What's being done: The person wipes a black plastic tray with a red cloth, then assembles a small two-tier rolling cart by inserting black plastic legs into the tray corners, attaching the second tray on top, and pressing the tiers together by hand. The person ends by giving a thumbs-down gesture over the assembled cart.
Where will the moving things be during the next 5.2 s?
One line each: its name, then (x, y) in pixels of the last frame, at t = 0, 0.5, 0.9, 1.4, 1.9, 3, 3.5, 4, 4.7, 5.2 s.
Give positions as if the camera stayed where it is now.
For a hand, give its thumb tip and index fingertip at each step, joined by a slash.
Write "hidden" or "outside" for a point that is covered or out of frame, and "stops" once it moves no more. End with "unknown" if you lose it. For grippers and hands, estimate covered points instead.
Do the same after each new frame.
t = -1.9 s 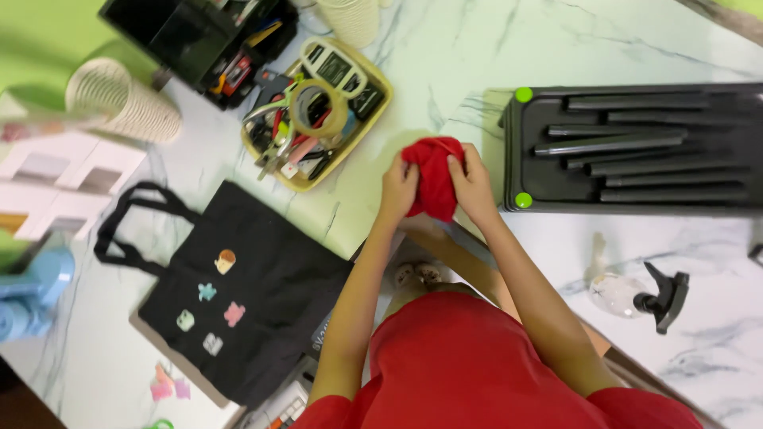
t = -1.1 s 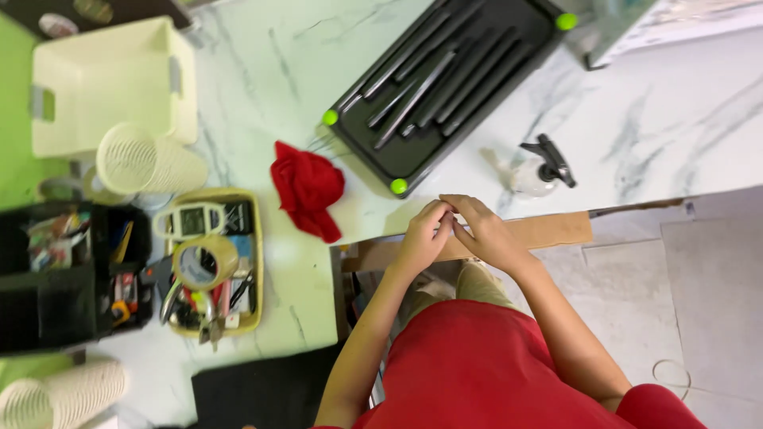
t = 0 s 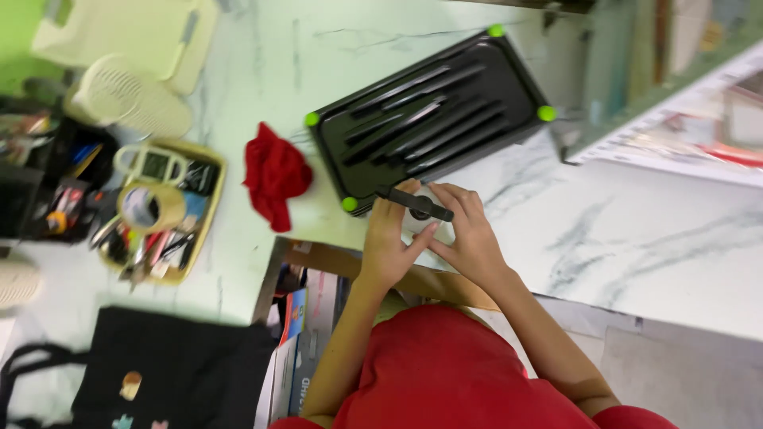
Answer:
red cloth: (274, 174) (274, 174) (268, 173) (266, 101) (242, 95) (259, 115) stops
clear spray bottle with black trigger: (417, 214) (256, 190) (220, 149) (219, 129) (213, 135) stops
black tray with green corner caps: (423, 119) (423, 119) (423, 119) (423, 119) (423, 119) (434, 107) (448, 78) (454, 70) (403, 101) (364, 170)
left hand: (434, 228)/(416, 185) (259, 191)/(242, 171) (228, 145)/(211, 134) (232, 127)/(215, 116) (249, 153)/(212, 134) (342, 144)/(331, 113) (350, 101)/(340, 76) (351, 89)/(341, 64) (292, 136)/(279, 108) (260, 205)/(245, 177)
right hand: (427, 235)/(434, 185) (272, 221)/(264, 163) (264, 212)/(249, 166) (274, 122)/(260, 104) (249, 148)/(241, 112) (496, 155)/(519, 135) (526, 120)/(518, 117) (521, 104)/(519, 106) (479, 142)/(478, 140) (452, 199)/(439, 206)

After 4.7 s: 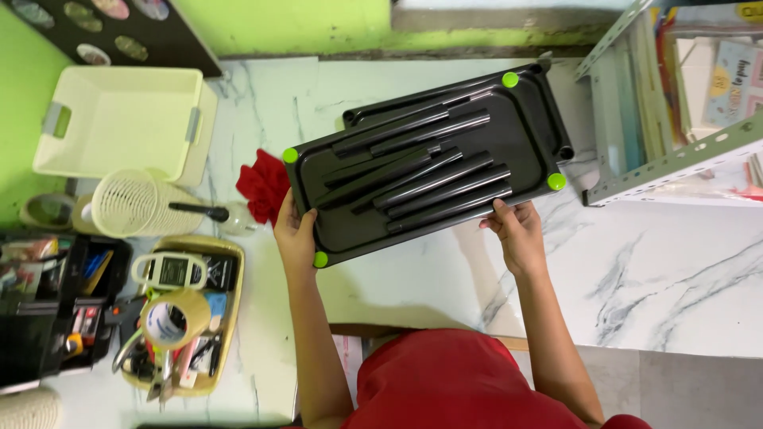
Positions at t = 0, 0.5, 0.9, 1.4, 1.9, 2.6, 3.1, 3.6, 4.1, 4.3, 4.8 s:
black tray with green corner caps: (420, 168) (386, 241) (441, 257) (477, 248) (476, 238) (480, 251) stops
black plastic tube leg: (370, 179) (370, 179) (370, 179) (370, 179) (370, 179) (443, 251) (437, 232) (332, 179) (354, 182) (356, 193) (346, 179)
left hand: (313, 212)/(297, 186) (287, 284)/(269, 257) (338, 283)/(323, 255) (382, 267)/(370, 242) (382, 256)/(369, 232) (425, 265)/(427, 245) (414, 261)/(417, 241) (353, 206)/(342, 187) (366, 198)/(352, 180) (371, 202)/(363, 184) (367, 194)/(354, 184)
right hand: (500, 200)/(498, 197) (480, 258)/(467, 265) (544, 288)/(521, 287) (566, 279)/(540, 275) (551, 273)/(521, 300) (491, 278)/(482, 284) (462, 260)/(462, 254) (440, 248)/(438, 233) (427, 230)/(425, 212) (423, 226)/(422, 207) (416, 242)/(411, 226)

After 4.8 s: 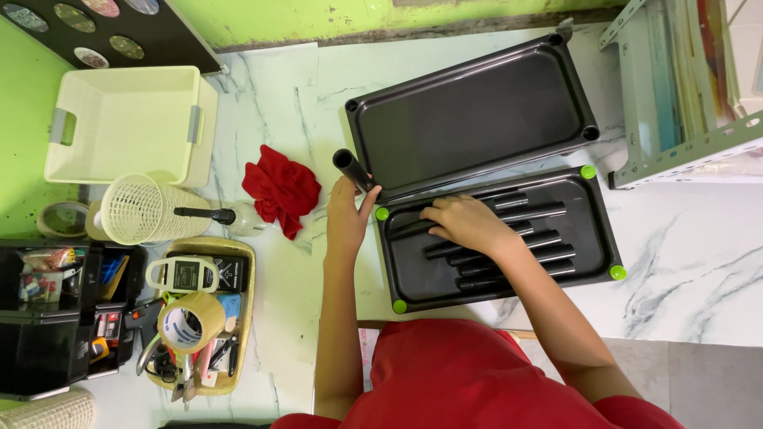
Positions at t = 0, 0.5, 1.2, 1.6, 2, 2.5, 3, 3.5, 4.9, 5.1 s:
black plastic tube leg: (355, 172) (362, 170) (355, 186) (359, 179) (360, 174) (364, 183) (365, 178) (366, 184) stops
left hand: (378, 187)/(364, 177) (385, 199)/(369, 176) (378, 205)/(368, 197) (379, 206)/(369, 198) (384, 203)/(375, 195) (381, 209)/(375, 202) (386, 205)/(374, 206) (384, 207)/(375, 196) (440, 218)/(439, 200) (443, 221)/(441, 202)
right hand: (431, 233)/(425, 216) (346, 185)/(349, 169) (335, 190)/(351, 190) (339, 182)/(356, 185) (348, 199)/(357, 195) (347, 191)/(358, 191) (350, 197)/(366, 192) (354, 190)/(363, 195) (468, 216)/(460, 205) (471, 219)/(463, 209)

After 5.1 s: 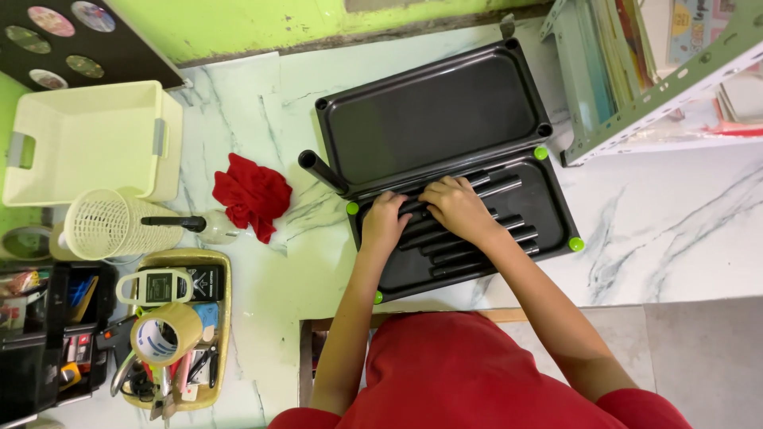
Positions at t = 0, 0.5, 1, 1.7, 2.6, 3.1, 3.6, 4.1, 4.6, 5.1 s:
black plastic tube leg: (442, 191) (439, 164) (414, 97) (322, 89) (307, 100) stops
left hand: (408, 215)/(404, 197) (403, 209)/(393, 189) (335, 164)/(328, 138) (330, 130)/(308, 110) (335, 127)/(324, 116) (333, 124)/(326, 126) (330, 130)/(325, 125) (331, 128)/(319, 116) stops
right hand: (431, 209)/(422, 200) (419, 214)/(417, 196) (388, 129)/(383, 118) (317, 109)/(316, 94) (279, 96)/(300, 104) (282, 110)/(302, 107) (283, 90)/(299, 102) (287, 109)/(304, 116) (282, 106)/(295, 106) (283, 96)/(300, 103)

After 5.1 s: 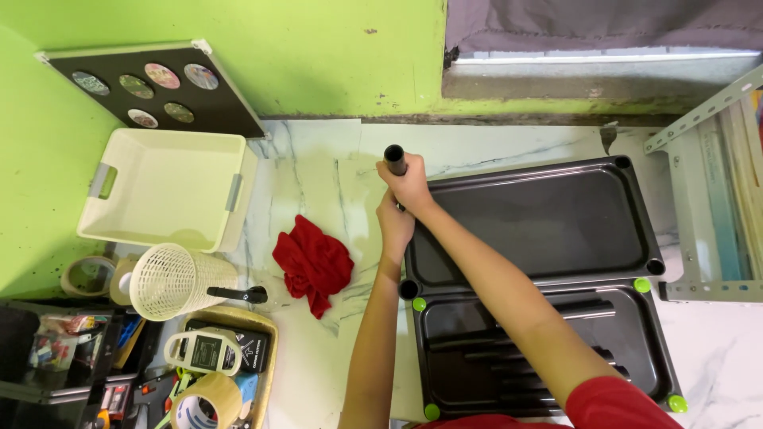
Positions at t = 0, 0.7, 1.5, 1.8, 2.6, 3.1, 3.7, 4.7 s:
black plastic tube leg: (398, 175) (396, 169) (396, 155) (435, 176) stops
black plastic tube leg: (557, 313) (557, 313) (557, 313) (557, 313) (598, 312) (668, 271) (727, 195) (652, 158)
left hand: (413, 196)/(404, 184) (414, 193)/(405, 183) (404, 188)/(391, 167) (378, 220)/(373, 198) (546, 309)/(556, 288) (609, 288)/(604, 272) (608, 219)/(613, 197) (619, 192)/(615, 174)
right hand: (377, 166)/(393, 175) (376, 163)/(390, 173) (412, 182)/(422, 162) (484, 266)/(483, 257) (586, 313)/(571, 294) (656, 286)/(666, 262) (703, 162)/(701, 184) (624, 150)/(636, 161)

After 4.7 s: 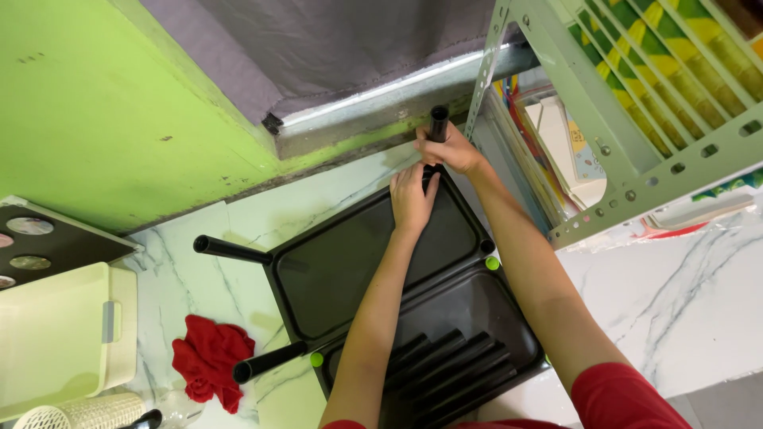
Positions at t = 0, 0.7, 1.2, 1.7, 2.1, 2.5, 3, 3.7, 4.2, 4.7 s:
black plastic tube leg: (435, 143) (433, 144) (434, 140) (430, 134) (431, 136) (431, 134) (428, 133) (431, 124) (420, 139) (420, 139)
left hand: (438, 175)/(427, 162) (435, 175)/(426, 165) (428, 179)/(424, 162) (431, 170)/(422, 158) (428, 173)/(422, 160) (432, 170)/(425, 162) (429, 170)/(421, 159) (427, 171)/(423, 151) (405, 282)/(405, 266) (397, 351)/(394, 330)
right hand: (418, 143)/(432, 147) (413, 140)/(422, 146) (416, 128)/(427, 141) (403, 143)/(421, 148) (418, 122)/(426, 134) (406, 140)/(422, 150) (412, 132)/(422, 143) (419, 132)/(434, 130) (412, 270)/(409, 250) (421, 335)/(416, 326)

